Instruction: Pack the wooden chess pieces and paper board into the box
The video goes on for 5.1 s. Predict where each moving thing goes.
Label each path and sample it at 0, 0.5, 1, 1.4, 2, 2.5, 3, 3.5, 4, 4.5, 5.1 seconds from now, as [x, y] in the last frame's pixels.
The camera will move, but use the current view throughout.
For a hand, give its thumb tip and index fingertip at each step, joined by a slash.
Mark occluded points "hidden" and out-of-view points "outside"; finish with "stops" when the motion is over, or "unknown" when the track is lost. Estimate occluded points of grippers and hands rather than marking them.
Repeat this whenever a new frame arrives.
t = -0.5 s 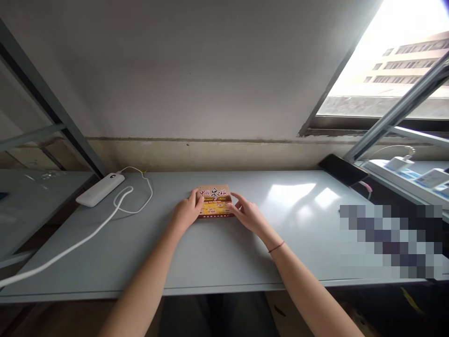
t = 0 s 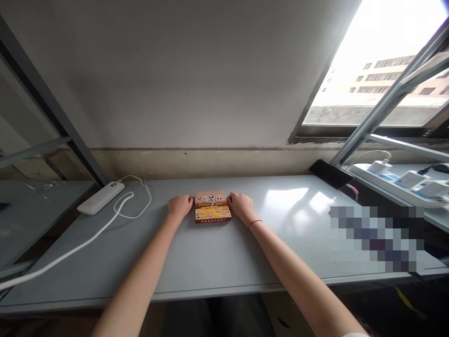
printed chess box lid: [212, 206] [212, 206] [212, 206] [212, 206] [216, 206] [213, 195] [187, 197] [170, 207] [164, 208] stops
chess box tray with pieces: hidden hidden hidden hidden hidden [220, 212] [213, 207] [213, 208] [207, 208] [201, 210] [202, 210]
left hand: [190, 199]/[189, 204] [190, 200]/[188, 207] [190, 201]/[188, 208] [190, 201]/[188, 208] [212, 205]/[211, 204] [224, 219]/[223, 196] [180, 193]/[179, 192] [182, 198]/[183, 203] [187, 203]/[191, 205] [191, 198]/[190, 198] [216, 193]/[213, 195]
right hand: [231, 197]/[232, 203] [232, 198]/[233, 204] [232, 198]/[234, 205] [232, 198]/[234, 205] [230, 199]/[231, 208] [225, 195]/[220, 195] [230, 198]/[227, 201] [228, 203]/[226, 206] [223, 206]/[219, 206] [219, 208]/[215, 208] [218, 200]/[214, 194]

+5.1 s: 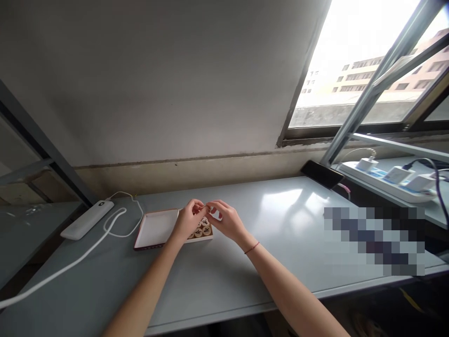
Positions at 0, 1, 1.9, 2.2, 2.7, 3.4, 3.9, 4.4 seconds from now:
round wooden chess piece: [206, 208] [219, 206] [221, 203] hidden hidden hidden hidden hidden
left hand: [207, 207]/[204, 208] [182, 213]/[185, 214] [179, 212]/[181, 210] [179, 213]/[181, 210] [179, 212]/[181, 211] [178, 211]/[180, 209] [183, 209]/[182, 214] [189, 209]/[189, 213]
right hand: [209, 214]/[205, 208] [220, 208]/[216, 205] [224, 203]/[221, 202] [225, 203]/[223, 203] [225, 205]/[222, 203] [220, 201]/[221, 198] [214, 204]/[214, 202] [207, 208]/[207, 208]

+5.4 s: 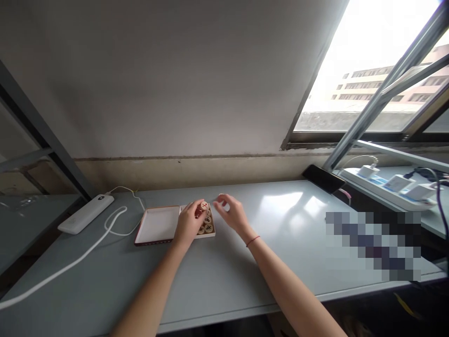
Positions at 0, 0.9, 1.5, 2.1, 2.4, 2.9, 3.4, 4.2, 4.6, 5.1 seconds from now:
round wooden chess piece: [204, 206] [231, 198] stops
round wooden chess piece: hidden hidden hidden hidden [208, 205] [241, 195] [237, 197] hidden hidden hidden
round wooden chess piece: hidden hidden hidden hidden [204, 203] [196, 199] [209, 207] [237, 196] stops
left hand: [205, 211]/[205, 202] [201, 210]/[206, 205] [199, 208]/[203, 204] [202, 206]/[199, 210] [206, 203]/[204, 204] [200, 201]/[198, 196] [209, 212]/[212, 203] [204, 208]/[207, 207] [198, 208]/[202, 206] [205, 208]/[204, 214]
right hand: [216, 204]/[216, 203] [232, 200]/[232, 199] [230, 198]/[230, 195] [212, 208]/[212, 211] [210, 211]/[207, 202] [241, 196]/[240, 192] [209, 209]/[207, 207] [238, 199]/[236, 197] [236, 196]/[236, 192] [215, 205]/[211, 210]

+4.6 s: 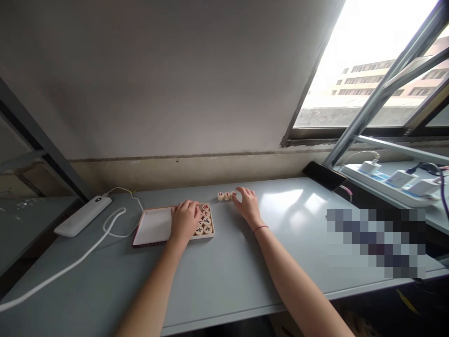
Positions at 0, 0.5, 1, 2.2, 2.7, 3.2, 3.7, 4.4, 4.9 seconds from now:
round wooden chess piece: hidden hidden [207, 203] [239, 198] hidden hidden hidden hidden hidden
round wooden chess piece: hidden hidden [202, 203] [206, 209] [242, 193] [240, 195] stops
round wooden chess piece: hidden hidden hidden hidden hidden hidden hidden [204, 215] [211, 205]
left hand: [196, 208]/[200, 207] [203, 208]/[202, 214] [206, 204]/[206, 203] [208, 211]/[209, 205] [183, 205]/[182, 208] [177, 209]/[175, 211] [181, 209]/[182, 213] [189, 206]/[190, 209] [188, 202]/[191, 208]
right hand: [235, 196]/[235, 192] [213, 205]/[210, 210] [208, 209]/[206, 200] [207, 210]/[206, 210] [245, 195]/[245, 188] [241, 199]/[239, 196] [215, 205]/[211, 202] [203, 214]/[203, 204] [213, 208]/[210, 206]

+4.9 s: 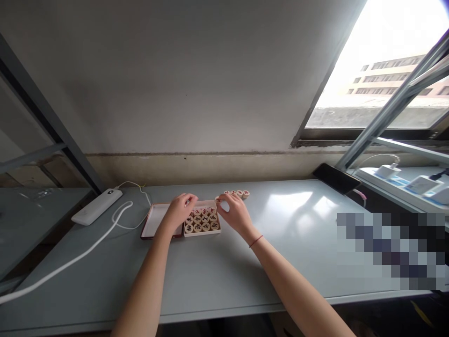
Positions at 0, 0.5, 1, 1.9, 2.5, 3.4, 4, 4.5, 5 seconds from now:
round wooden chess piece: [218, 201] [229, 201] stops
round wooden chess piece: hidden hidden hidden hidden hidden [214, 212] [238, 196] hidden hidden
round wooden chess piece: hidden hidden hidden hidden hidden hidden [197, 196] [214, 204] [240, 199]
left hand: [195, 197]/[198, 203] [189, 210]/[189, 213] [188, 210]/[190, 213] [199, 202]/[200, 203] [196, 204]/[199, 206] [199, 207]/[198, 211] [205, 196]/[203, 195] [214, 207]/[216, 199] [204, 204]/[207, 201]
right hand: [220, 204]/[217, 202] [231, 203]/[230, 204] [231, 202]/[229, 204] [233, 202]/[231, 204] [231, 204]/[229, 201] [209, 217]/[211, 209] [237, 199]/[234, 192] [223, 204]/[223, 202] [241, 202]/[241, 198]

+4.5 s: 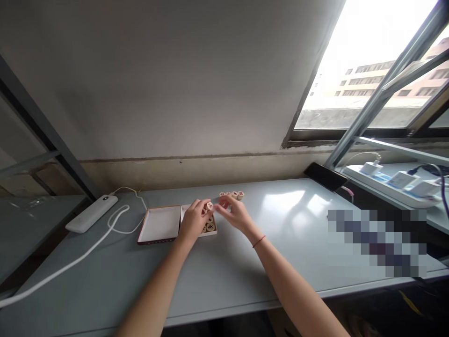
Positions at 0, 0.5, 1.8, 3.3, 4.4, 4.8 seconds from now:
round wooden chess piece: [210, 206] [236, 201] [232, 201] stops
round wooden chess piece: hidden hidden hidden [208, 206] [239, 201] [239, 201]
left hand: [210, 209]/[212, 202] [201, 207]/[203, 203] [202, 210]/[201, 215] [210, 211]/[210, 205] [196, 206]/[198, 206] [197, 207]/[199, 207]
right hand: [218, 206]/[218, 204] [237, 204]/[236, 200] [222, 215]/[207, 210] [232, 200]/[231, 197] [242, 205]/[241, 201] [241, 204]/[239, 199]

